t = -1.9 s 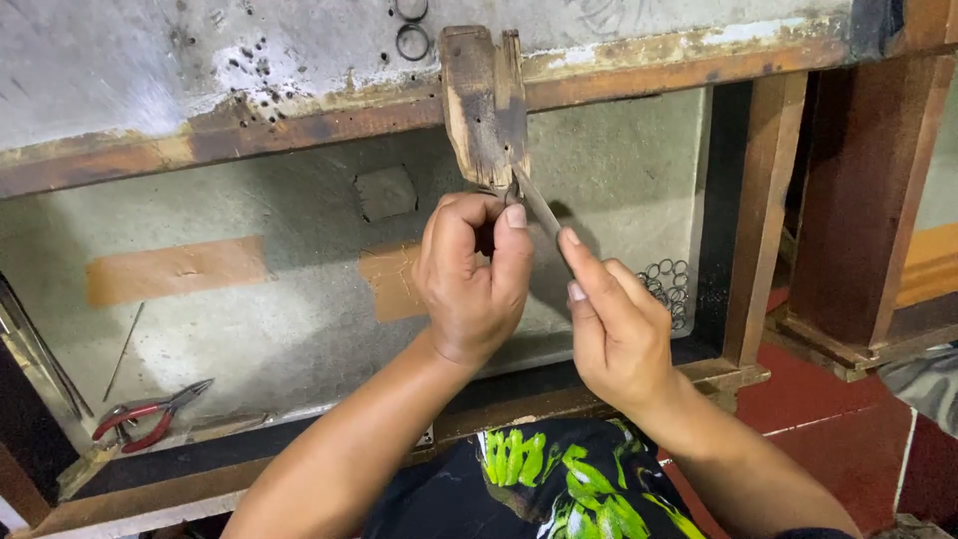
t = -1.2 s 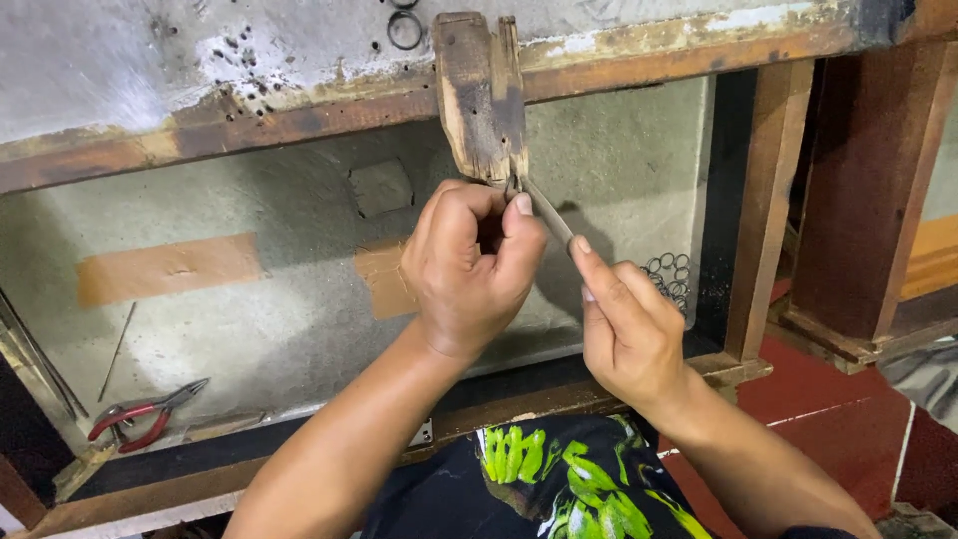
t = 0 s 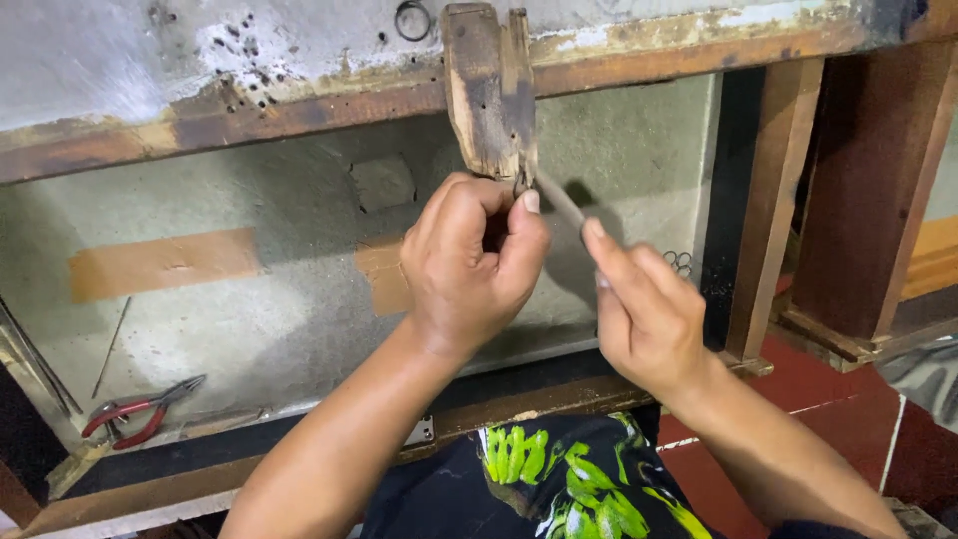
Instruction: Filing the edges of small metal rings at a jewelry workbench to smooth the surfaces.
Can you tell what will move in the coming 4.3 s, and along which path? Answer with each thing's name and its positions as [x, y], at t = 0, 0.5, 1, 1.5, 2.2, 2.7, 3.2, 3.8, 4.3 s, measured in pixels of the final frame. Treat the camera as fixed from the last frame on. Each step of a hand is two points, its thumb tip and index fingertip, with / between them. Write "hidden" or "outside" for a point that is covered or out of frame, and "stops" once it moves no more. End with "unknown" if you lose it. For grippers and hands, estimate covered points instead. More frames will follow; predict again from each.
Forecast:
flat metal hand file: [566, 207] [560, 210] [562, 210] [563, 211] [563, 211] [557, 189] [635, 205] [685, 269] [673, 288]
small dark metal ring: [521, 183] [520, 183] [521, 181] [522, 182] [522, 182] [521, 181] [538, 222] [590, 323] [584, 337]
left hand: [518, 195]/[514, 215] [519, 194]/[514, 213] [520, 192]/[516, 212] [520, 194]/[514, 213] [519, 194]/[515, 213] [520, 192]/[513, 211] [536, 240]/[546, 249] [585, 326]/[593, 336] [583, 340]/[580, 344]
right hand: [612, 273]/[588, 231] [611, 271]/[584, 232] [611, 269]/[587, 232] [614, 273]/[587, 237] [615, 272]/[587, 235] [608, 254]/[583, 212] [637, 274]/[642, 205] [602, 340]/[615, 318] [595, 362]/[606, 339]

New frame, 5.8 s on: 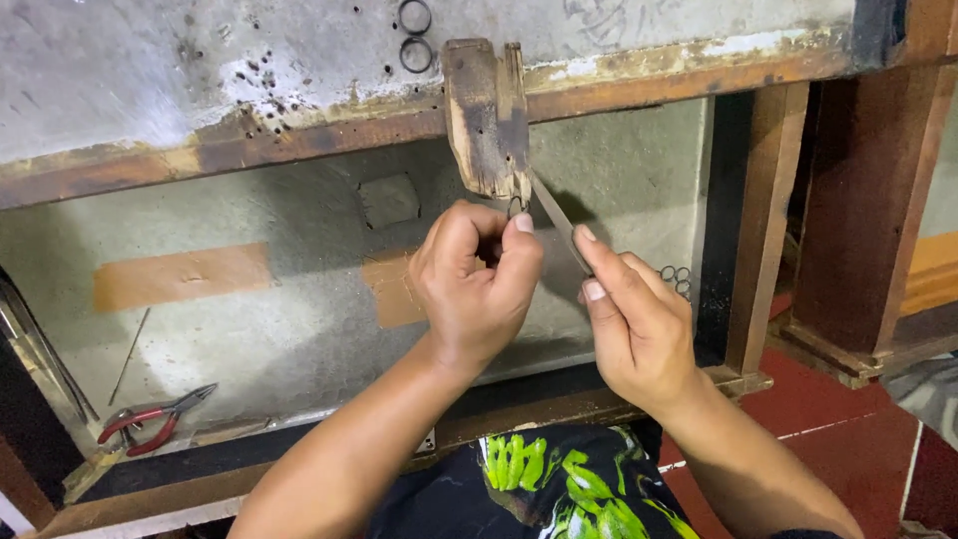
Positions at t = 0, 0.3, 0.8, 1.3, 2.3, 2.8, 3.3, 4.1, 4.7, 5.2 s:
flat metal hand file: [561, 225] [571, 229] [538, 202] [540, 200] [639, 273] [685, 284] [694, 292] [695, 287] [662, 303] [671, 249]
small dark metal ring: [516, 208] [516, 206] [515, 204] [517, 203] [590, 327] [600, 324] [613, 344] [595, 338] [589, 327] [581, 301]
left hand: [513, 217]/[510, 244] [510, 216]/[509, 237] [509, 211]/[511, 231] [511, 212]/[510, 230] [579, 322]/[590, 338] [589, 333]/[599, 318] [594, 358]/[605, 345] [592, 357]/[591, 335] [573, 324]/[581, 329] [564, 295]/[587, 302]
right hand: [595, 284]/[578, 234] [614, 283]/[592, 243] [600, 251]/[568, 219] [599, 246]/[565, 217] [590, 331]/[569, 309] [607, 321]/[595, 311] [616, 320]/[604, 314] [617, 321]/[606, 315] [600, 324]/[593, 310] [611, 293]/[603, 279]

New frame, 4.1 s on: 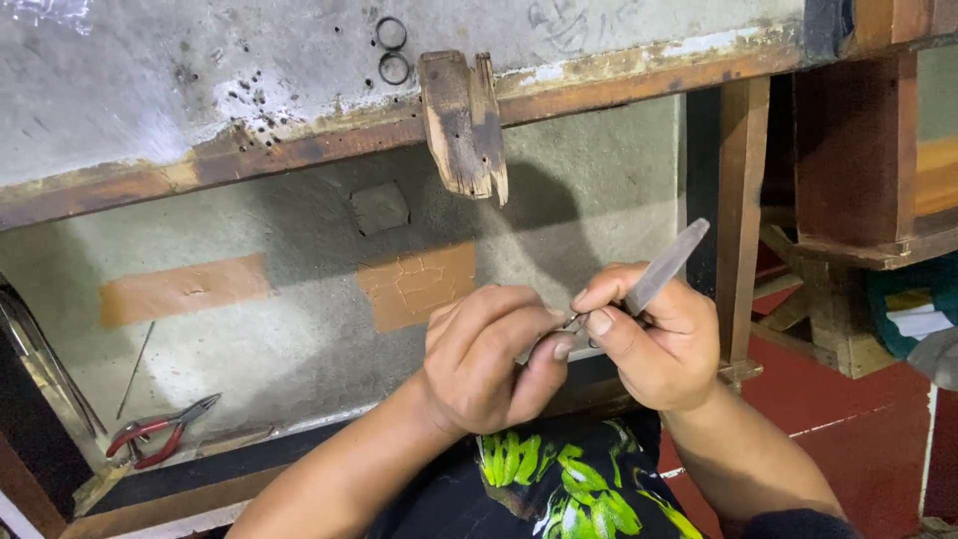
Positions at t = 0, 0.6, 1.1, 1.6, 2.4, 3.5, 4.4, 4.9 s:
flat metal hand file: [663, 269] [634, 287] [642, 237] [639, 238] [642, 245] [684, 234] [673, 180] [691, 178]
small dark metal ring: [570, 322] [566, 312] [560, 291] [561, 290] [568, 295] [583, 309] hidden hidden
small dark metal ring: [394, 69] [394, 69] [394, 69] [394, 69] [394, 69] [394, 69] [394, 69] [448, 155]
left hand: [565, 337]/[564, 317] [548, 309]/[557, 313] [543, 285]/[566, 291] [542, 283]/[560, 293] [556, 301]/[557, 296] [574, 320]/[569, 309] [376, 82]/[351, 74] [385, 88]/[377, 84]
right hand: [593, 306]/[583, 301] [577, 310]/[570, 297] [588, 282]/[581, 270] [579, 286]/[572, 273] [582, 293]/[579, 289] [618, 290]/[599, 272] [630, 226]/[616, 211] [649, 229]/[631, 216]

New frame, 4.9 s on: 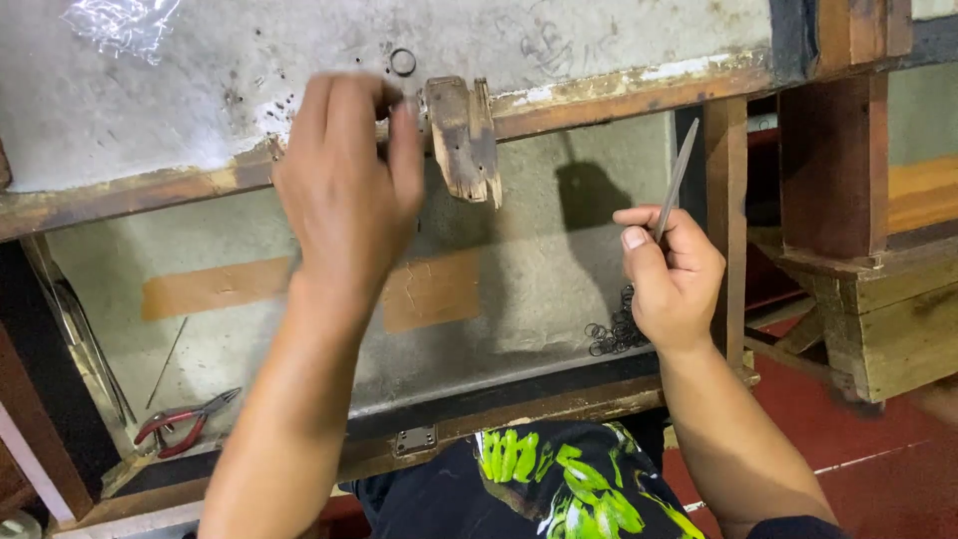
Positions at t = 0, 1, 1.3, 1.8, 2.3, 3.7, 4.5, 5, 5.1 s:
flat metal hand file: [674, 189] [588, 296] [576, 309] [552, 345] [569, 316] [555, 236] [535, 237] stops
small dark metal ring: [448, 164] [542, 316] [541, 323] [539, 326] [542, 313] [508, 253] [492, 210] stops
left hand: [394, 107]/[388, 104] [529, 308]/[539, 306] [528, 314]/[534, 317] [526, 317]/[530, 316] [525, 309]/[534, 299] [498, 257]/[508, 248] [497, 214]/[498, 226] [503, 227]/[497, 225] [502, 223]/[501, 226]
right hand: [636, 235]/[620, 225] [542, 320]/[553, 311] [534, 327]/[553, 322] [529, 334]/[554, 331] [548, 326]/[556, 313] [574, 274]/[547, 251] [579, 290]/[556, 259] stops

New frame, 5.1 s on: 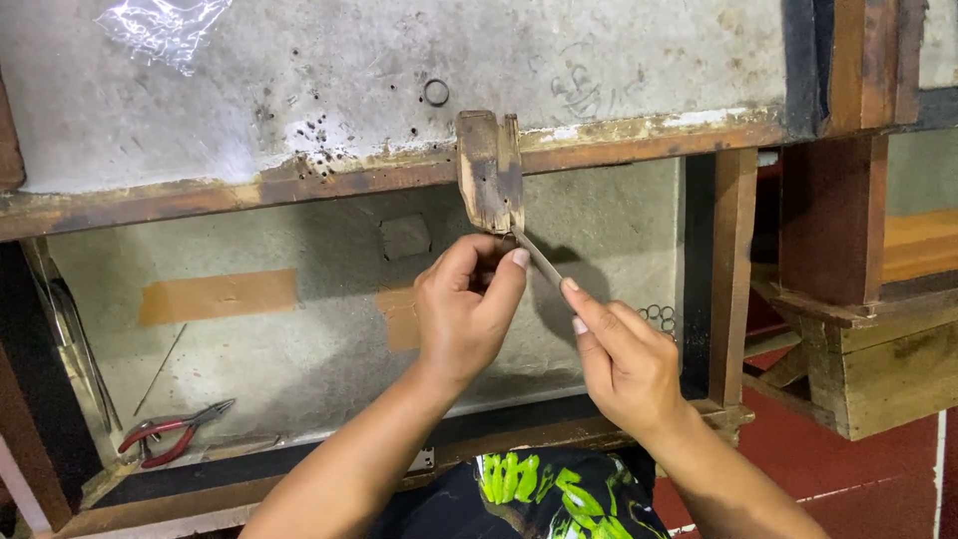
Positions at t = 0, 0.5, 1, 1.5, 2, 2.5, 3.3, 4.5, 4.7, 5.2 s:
flat metal hand file: [545, 265] [559, 273] [556, 254] [571, 268] [549, 256] [556, 266] [554, 245] [548, 251] [550, 253] [571, 254]
right hand: [584, 321]/[562, 289] [593, 326]/[577, 294] [596, 300]/[576, 270] [609, 303]/[589, 276] [594, 300]/[569, 274] [595, 310]/[575, 282] [593, 288]/[571, 256] [590, 294]/[572, 262] [593, 295]/[573, 265] [601, 297]/[587, 258]

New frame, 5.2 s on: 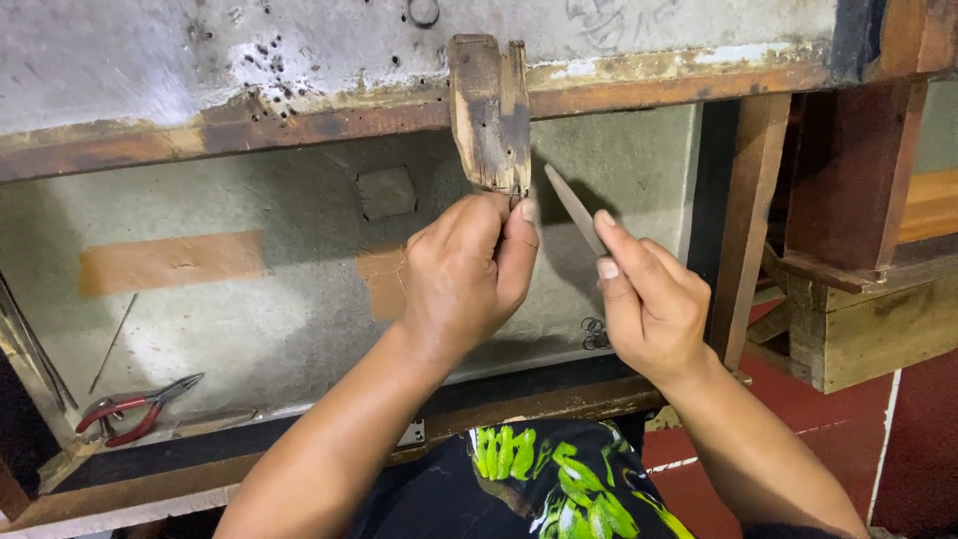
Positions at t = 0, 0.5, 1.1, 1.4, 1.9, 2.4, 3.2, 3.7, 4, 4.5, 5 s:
flat metal hand file: [579, 214] [567, 176] [544, 142] [547, 132] [560, 198] [556, 230] [535, 194] [521, 170] [536, 196] [513, 161] [514, 162]
left hand: [523, 206]/[513, 230] [528, 225]/[519, 248] [521, 214]/[518, 265] [517, 204]/[517, 253] [521, 209]/[518, 229] [514, 204]/[518, 228] [516, 205]/[516, 229] [514, 204]/[514, 232] stops
right hand: [611, 262]/[598, 219] [565, 228]/[549, 195] [546, 209]/[535, 210] [540, 200]/[529, 205] [588, 250]/[575, 192] [587, 277]/[571, 234] [571, 254]/[553, 211] [564, 232]/[539, 188] [575, 254]/[553, 212] [549, 225]/[527, 181] [543, 223]/[523, 175]

